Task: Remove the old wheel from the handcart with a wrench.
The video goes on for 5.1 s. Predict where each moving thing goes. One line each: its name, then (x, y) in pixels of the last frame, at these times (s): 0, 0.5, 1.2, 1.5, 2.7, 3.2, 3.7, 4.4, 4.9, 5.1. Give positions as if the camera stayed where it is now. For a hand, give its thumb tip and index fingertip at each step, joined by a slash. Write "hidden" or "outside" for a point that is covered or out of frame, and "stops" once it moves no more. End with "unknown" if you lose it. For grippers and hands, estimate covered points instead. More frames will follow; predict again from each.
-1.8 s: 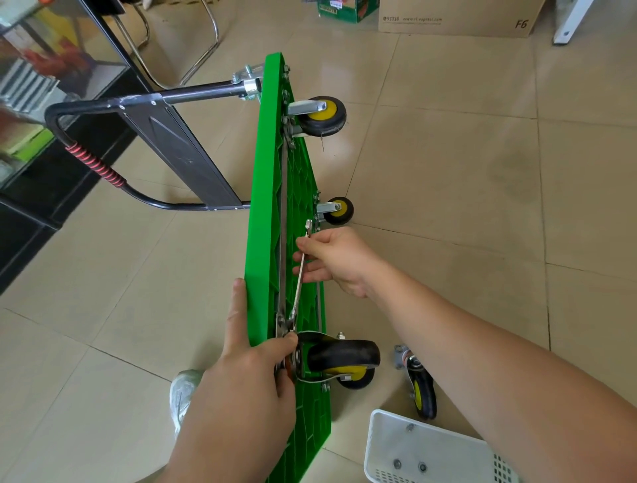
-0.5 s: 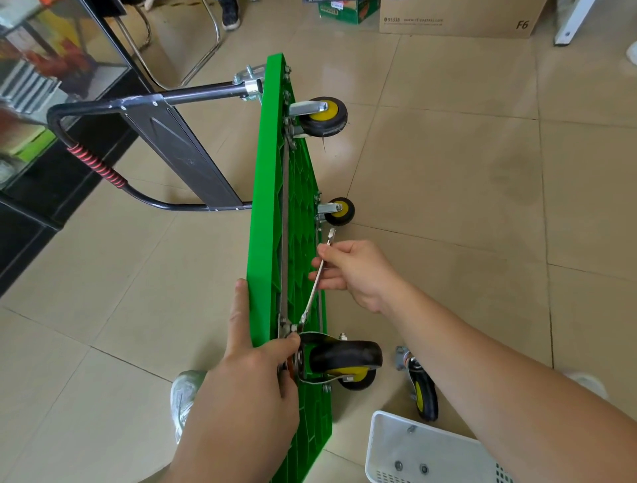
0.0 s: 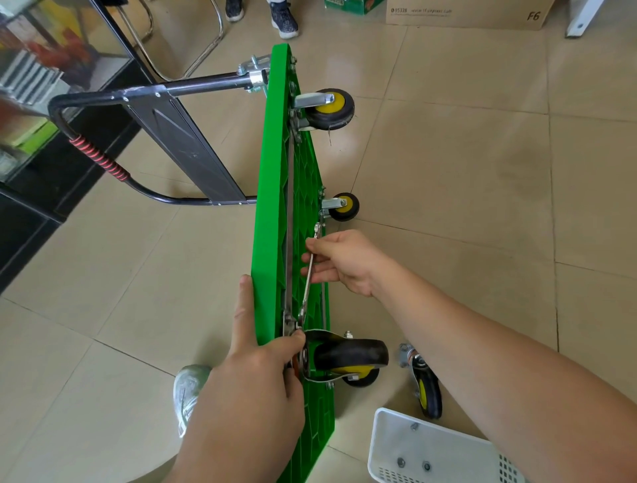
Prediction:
silver open-end wrench: (310, 274) (305, 277) (304, 266) (311, 269) (309, 278) (314, 287) (307, 270) (315, 262) (308, 275) (312, 276)
right hand: (305, 245)/(304, 251) (298, 249)/(299, 252) (296, 244)/(286, 247) (309, 248)/(301, 238) (304, 252)/(303, 255) (310, 269)/(311, 274) (303, 244)/(298, 243) (313, 229)/(310, 232) (304, 247)/(302, 251) (307, 251)/(305, 254)

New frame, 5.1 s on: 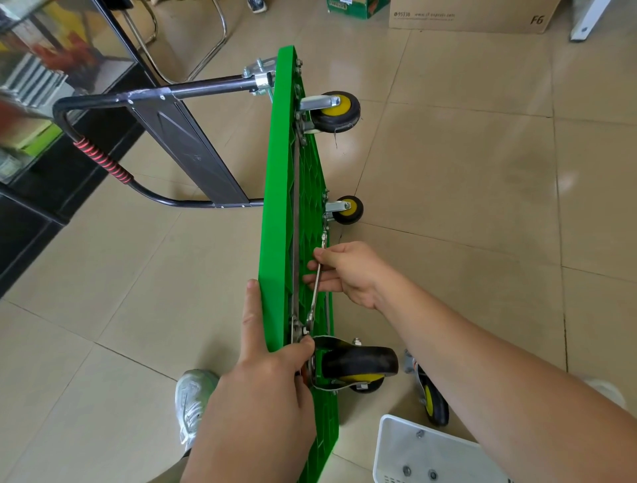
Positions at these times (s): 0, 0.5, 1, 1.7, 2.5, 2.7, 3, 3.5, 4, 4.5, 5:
silver open-end wrench: (317, 280) (316, 281) (316, 275) (333, 250) (317, 283) (319, 286) (324, 295) (320, 282) (311, 271) (335, 261) (324, 271)
right hand: (312, 254)/(310, 258) (312, 255)/(311, 258) (313, 245)/(310, 247) (335, 222)/(330, 222) (314, 257)/(314, 262) (316, 262)/(316, 267) (325, 275)/(326, 279) (317, 258)/(313, 260) (309, 255)/(295, 241) (336, 235)/(329, 234) (322, 246)/(317, 248)

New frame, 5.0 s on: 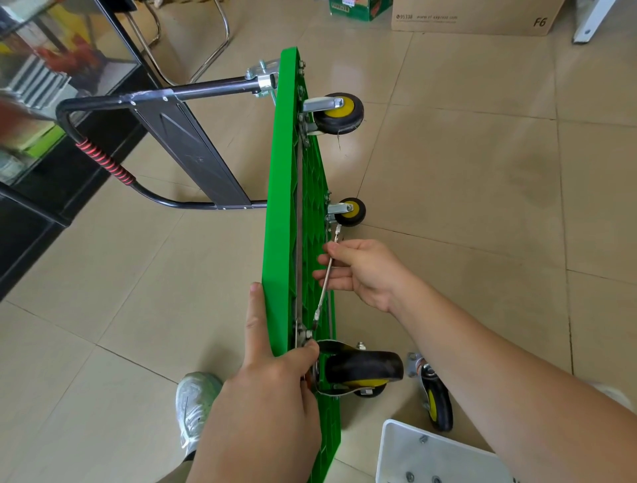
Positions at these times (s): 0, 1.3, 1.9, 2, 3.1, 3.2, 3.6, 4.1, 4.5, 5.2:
silver open-end wrench: (327, 274) (319, 294) (363, 280) (401, 278) (469, 373) (471, 372) (471, 418) stops
left hand: (324, 407)/(341, 380) (312, 380)/(335, 360) (319, 364)/(333, 343) (320, 365)/(337, 346) (308, 388)/(323, 359) (313, 386)/(319, 358) (310, 410)/(329, 367) (318, 424)/(341, 385) (318, 360)/(335, 333) (312, 363)/(331, 341)
right hand: (325, 249)/(321, 251) (316, 273)/(304, 258) (356, 250)/(351, 235) (391, 252)/(388, 239) (470, 367)/(462, 368) (475, 372)/(464, 369) (444, 319)/(442, 312) (311, 311)/(334, 334) (302, 326)/(322, 341) (302, 331)/(314, 339)

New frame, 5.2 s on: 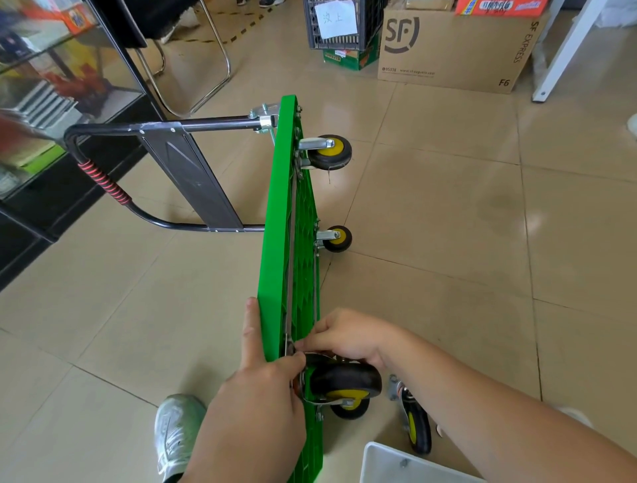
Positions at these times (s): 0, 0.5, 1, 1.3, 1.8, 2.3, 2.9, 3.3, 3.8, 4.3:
small steel hex nut: (296, 346) (298, 347) (297, 344) (297, 347) (295, 339) (295, 342) (308, 333) (360, 335) (406, 452) (372, 455)
left hand: (301, 372)/(318, 353) (302, 374)/(318, 355) (301, 381)/(314, 357) (306, 379)/(317, 354) (307, 376)/(315, 355) (310, 429)/(320, 393) (308, 379)/(316, 356) (298, 380)/(309, 366) (294, 383)/(303, 361) (290, 384)/(302, 360)
right hand: (292, 345)/(302, 353) (298, 351)/(297, 350) (294, 348)/(299, 350) (296, 350)/(297, 343) (289, 345)/(300, 352) (290, 340)/(301, 352) (310, 338)/(306, 334) (360, 350)/(360, 344) outside/(416, 477) (387, 440)/(405, 402)

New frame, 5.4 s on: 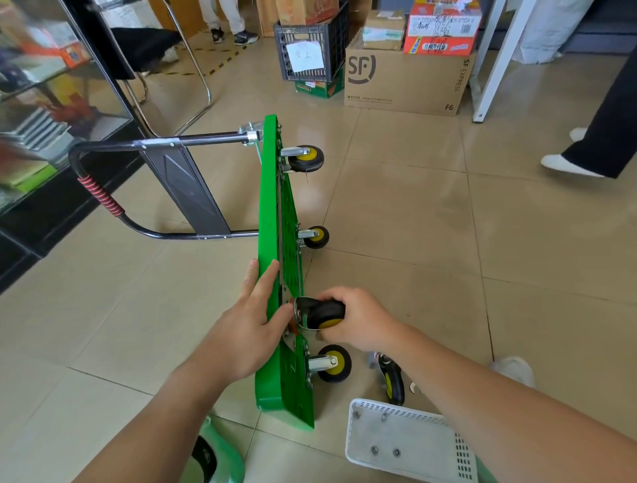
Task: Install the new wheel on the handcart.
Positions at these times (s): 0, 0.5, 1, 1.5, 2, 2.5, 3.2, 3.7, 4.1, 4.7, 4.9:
black and yellow swivel caster with shiny plate: (318, 314) (327, 317) (359, 311) (351, 306) (351, 309) (351, 307) (350, 305) (355, 311) stops
black and yellow swivel caster with grey plate: (390, 376) (390, 376) (390, 376) (390, 376) (390, 376) (390, 376) (390, 376) (390, 376) (387, 353) stops
left hand: (291, 304)/(276, 256) (287, 305)/(276, 259) (286, 297)/(279, 256) (287, 283)/(277, 238) (290, 281)/(285, 239) (290, 282)/(286, 239) (289, 286)/(286, 241) (289, 284)/(283, 239) stops
right hand: (316, 338)/(310, 304) (328, 339)/(320, 313) (356, 333)/(360, 317) (347, 323)/(355, 320) (347, 324)/(357, 325) (348, 316)/(353, 318) (348, 319)/(353, 313) (373, 342)/(377, 326) (378, 371)/(391, 366) (383, 384)/(397, 372) (383, 379)/(393, 371)

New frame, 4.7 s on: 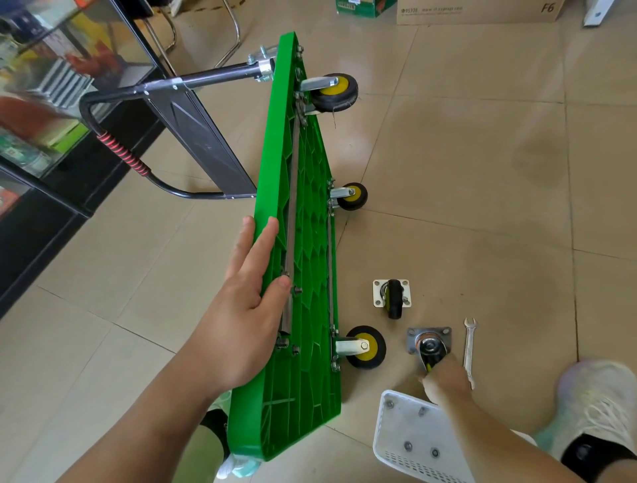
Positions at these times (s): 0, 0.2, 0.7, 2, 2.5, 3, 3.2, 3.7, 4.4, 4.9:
black and yellow swivel caster with grey plate: (431, 350) (430, 346) (432, 331) (335, 317) (333, 320) (330, 317) (330, 315) (325, 318) (327, 308) (332, 310)
left hand: (282, 274)/(274, 212) (282, 273)/(274, 212) (285, 271)/(275, 210) (291, 293)/(272, 216) (294, 299)/(273, 216) (292, 300)/(275, 215) unknown
right hand: (423, 378)/(442, 365) (424, 373)/(437, 364) (429, 357)/(432, 329) (357, 333)/(332, 284) (353, 333)/(329, 285) (348, 332)/(326, 282) (347, 331)/(324, 280) (347, 332)/(324, 280) (345, 332)/(322, 280) (345, 336)/(328, 282)

